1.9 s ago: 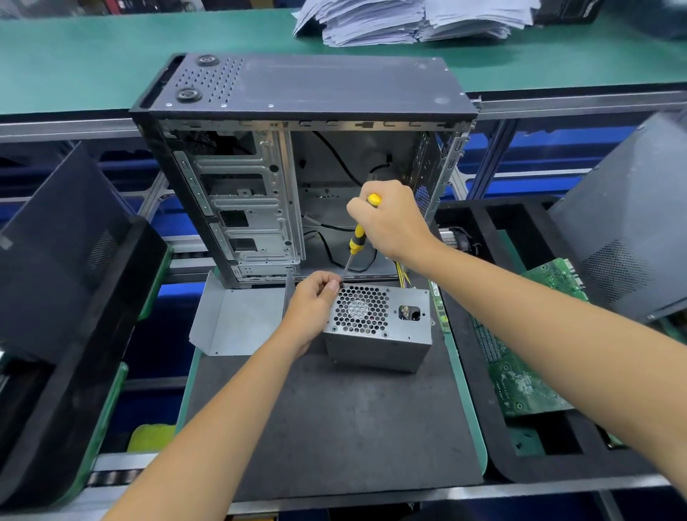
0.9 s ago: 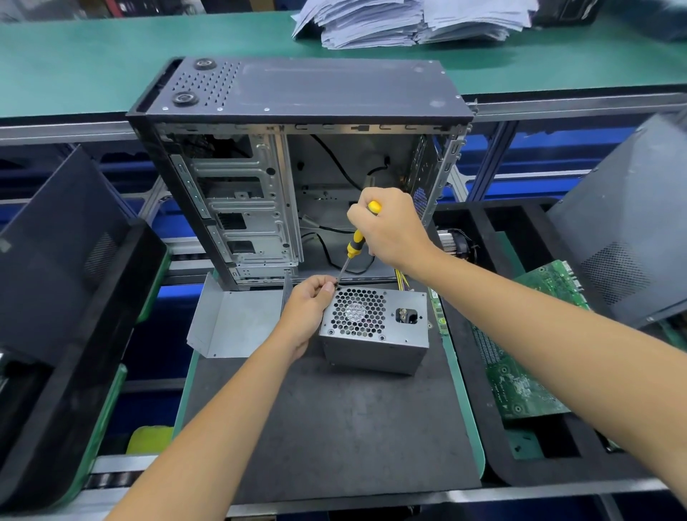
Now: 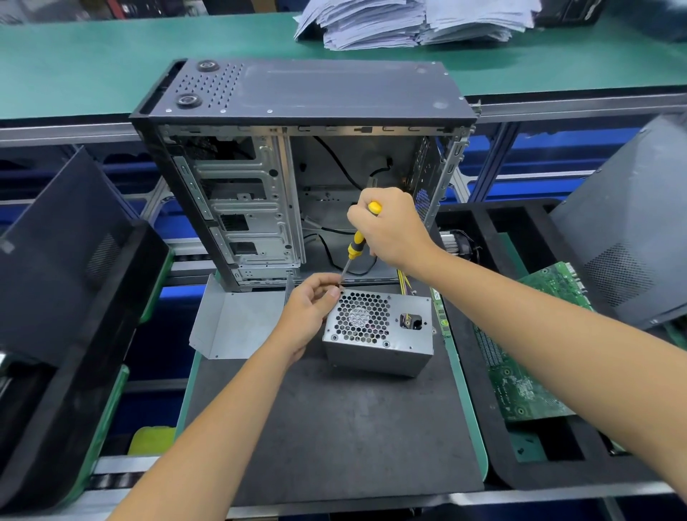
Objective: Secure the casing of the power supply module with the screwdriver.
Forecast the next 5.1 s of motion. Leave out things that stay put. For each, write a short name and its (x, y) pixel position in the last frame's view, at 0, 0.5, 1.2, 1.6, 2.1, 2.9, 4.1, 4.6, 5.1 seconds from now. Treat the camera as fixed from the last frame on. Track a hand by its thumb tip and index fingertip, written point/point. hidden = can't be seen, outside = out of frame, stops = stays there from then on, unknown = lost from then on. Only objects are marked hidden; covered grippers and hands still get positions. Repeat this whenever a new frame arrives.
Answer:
yellow and black screwdriver: (356, 246) (360, 242) (372, 228) (374, 231) (359, 247) (335, 257) (339, 267) stops
left hand: (337, 288)/(343, 279) (336, 290)/(345, 281) (341, 292)/(348, 303) (340, 291)/(351, 301) (342, 292)/(351, 302) (342, 293)/(350, 300) (340, 291)/(345, 300) stops
right hand: (354, 210)/(372, 226) (360, 208)/(374, 225) (376, 191)/(384, 209) (374, 195)/(383, 213) (354, 209)/(371, 224) (335, 250)/(331, 250) (315, 236)/(344, 231) (313, 235)/(347, 235) (315, 231)/(338, 235)

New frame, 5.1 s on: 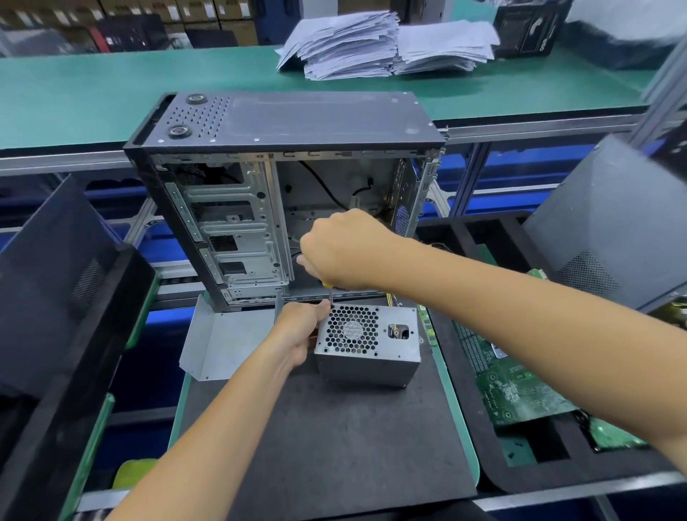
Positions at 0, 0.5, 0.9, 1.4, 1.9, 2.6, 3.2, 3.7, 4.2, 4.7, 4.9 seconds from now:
yellow and black screwdriver: (326, 284) (328, 278) (331, 279) (329, 281) (330, 272) (326, 269) (344, 235) (364, 308) (362, 316) (359, 324) (354, 303)
gray metal power supply module: (368, 343) (368, 343) (367, 342) (367, 343) (367, 342) (367, 342) (369, 357) (374, 419) (375, 412) (374, 407) (375, 400)
left hand: (329, 301)/(332, 311) (328, 303)/(330, 308) (327, 303)/(331, 306) (328, 304)/(332, 305) (328, 302)/(333, 306) (328, 300)/(336, 306) (351, 331)/(349, 326) (345, 444)/(338, 407) (342, 430)/(343, 407) (341, 421)/(342, 404) (344, 400)/(351, 386)
right hand: (302, 249)/(324, 252) (304, 254)/(333, 250) (313, 250)/(338, 247) (307, 251)/(335, 252) (315, 257)/(341, 251) (304, 255)/(337, 246) (350, 249)/(353, 243) (380, 309)/(381, 311) (372, 316)/(367, 314) (372, 320)/(370, 322) (356, 309)/(363, 304)

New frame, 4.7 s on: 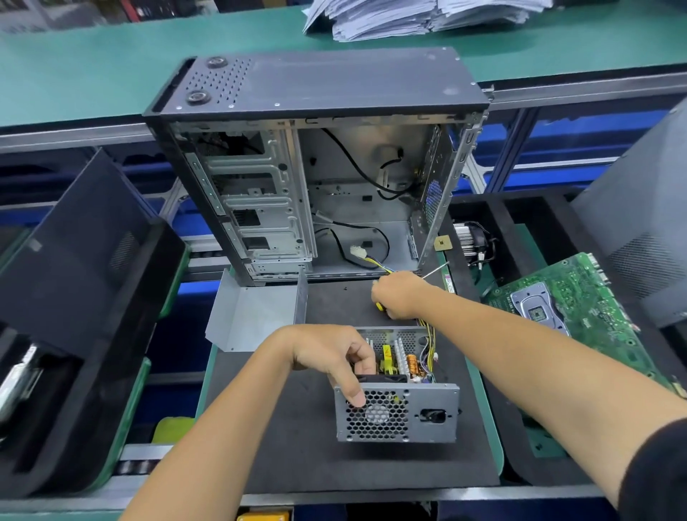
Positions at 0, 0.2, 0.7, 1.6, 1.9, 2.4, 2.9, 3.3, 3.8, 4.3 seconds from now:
yellow and black screwdriver: (382, 304) (378, 282) (392, 259) (400, 190) (398, 208) (400, 210) (409, 217) (403, 235) (404, 239) (401, 250)
gray metal power supply module: (395, 390) (396, 383) (391, 332) stops
left hand: (360, 402)/(362, 385) (364, 381)/(372, 367) (362, 303)/(387, 303) (392, 269)/(400, 275) (389, 265)/(398, 269) (382, 266)/(397, 270) (392, 276)/(402, 273) (375, 277)/(386, 289) (379, 281)/(387, 292) (382, 284)/(385, 298)
right hand: (396, 300)/(394, 302) (380, 289)/(387, 283) (395, 269)/(410, 262) (387, 199)/(398, 210) (386, 174)/(407, 189) (395, 179)/(412, 187) (386, 195)/(402, 193) (381, 211)/(398, 212) (377, 221)/(397, 218) (397, 244)/(399, 238)

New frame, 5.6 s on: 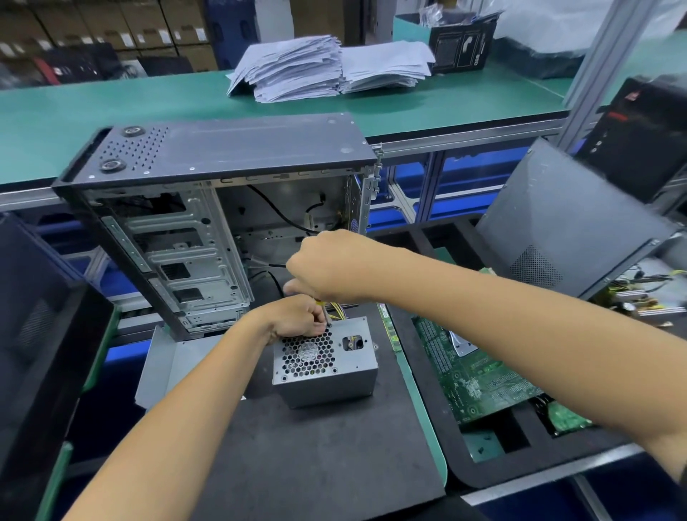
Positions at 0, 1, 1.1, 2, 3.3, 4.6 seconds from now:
yellow and black screwdriver: (323, 303) (324, 299) (324, 299) (324, 292) (323, 326) (320, 306)
gray metal power supply module: (325, 361) (324, 362) (325, 362) (325, 362) (334, 433) (331, 408)
left hand: (324, 323)/(322, 331) (319, 329)/(317, 335) (321, 328)/(321, 336) (320, 327)/(323, 333) (326, 448)/(327, 412) (327, 401)/(324, 378)
right hand: (290, 279)/(311, 276) (295, 275)/(328, 271) (309, 284)/(316, 275) (324, 284)/(319, 279) (335, 328)/(338, 330) (334, 307)/(334, 308)

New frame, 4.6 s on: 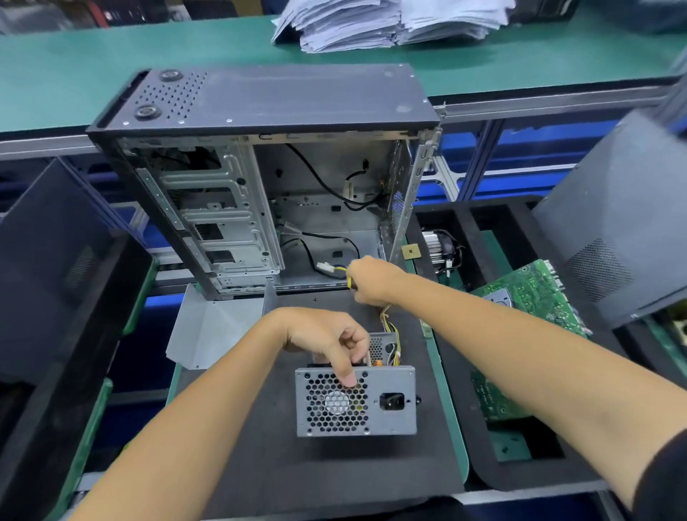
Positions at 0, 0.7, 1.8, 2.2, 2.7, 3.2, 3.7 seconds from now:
yellow and black screwdriver: (352, 283) (365, 275) (377, 312) (376, 309) (370, 314) (343, 316) (344, 312)
gray metal power supply module: (356, 393) (354, 369) (291, 381) (290, 381) (287, 386) (288, 386) (283, 391)
left hand: (353, 385)/(351, 361) (347, 348)/(352, 337) (295, 352)/(297, 347) (293, 352)/(295, 346) (291, 355)/(293, 349) (284, 360)/(298, 339) (282, 368)/(307, 355)
right hand: (366, 286)/(366, 287) (361, 281)/(367, 283) (385, 338)/(394, 323) (387, 329)/(385, 316) (386, 327)/(389, 324) (349, 341)/(345, 332) (345, 339)/(343, 333)

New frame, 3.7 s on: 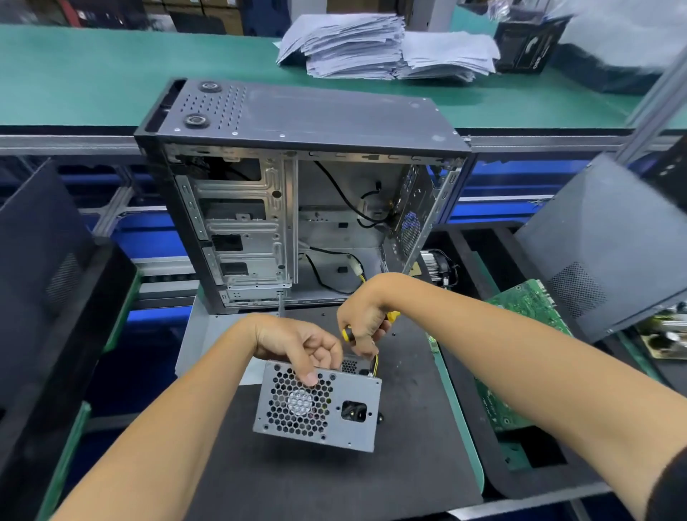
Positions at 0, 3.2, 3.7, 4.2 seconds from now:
yellow and black screwdriver: (370, 325) (356, 353) (361, 322) (380, 311)
gray metal power supply module: (319, 405) hidden hidden (396, 360)
right hand: (372, 352)/(370, 346) (364, 370)/(357, 365) (357, 331)/(361, 337) (357, 294)/(360, 305)

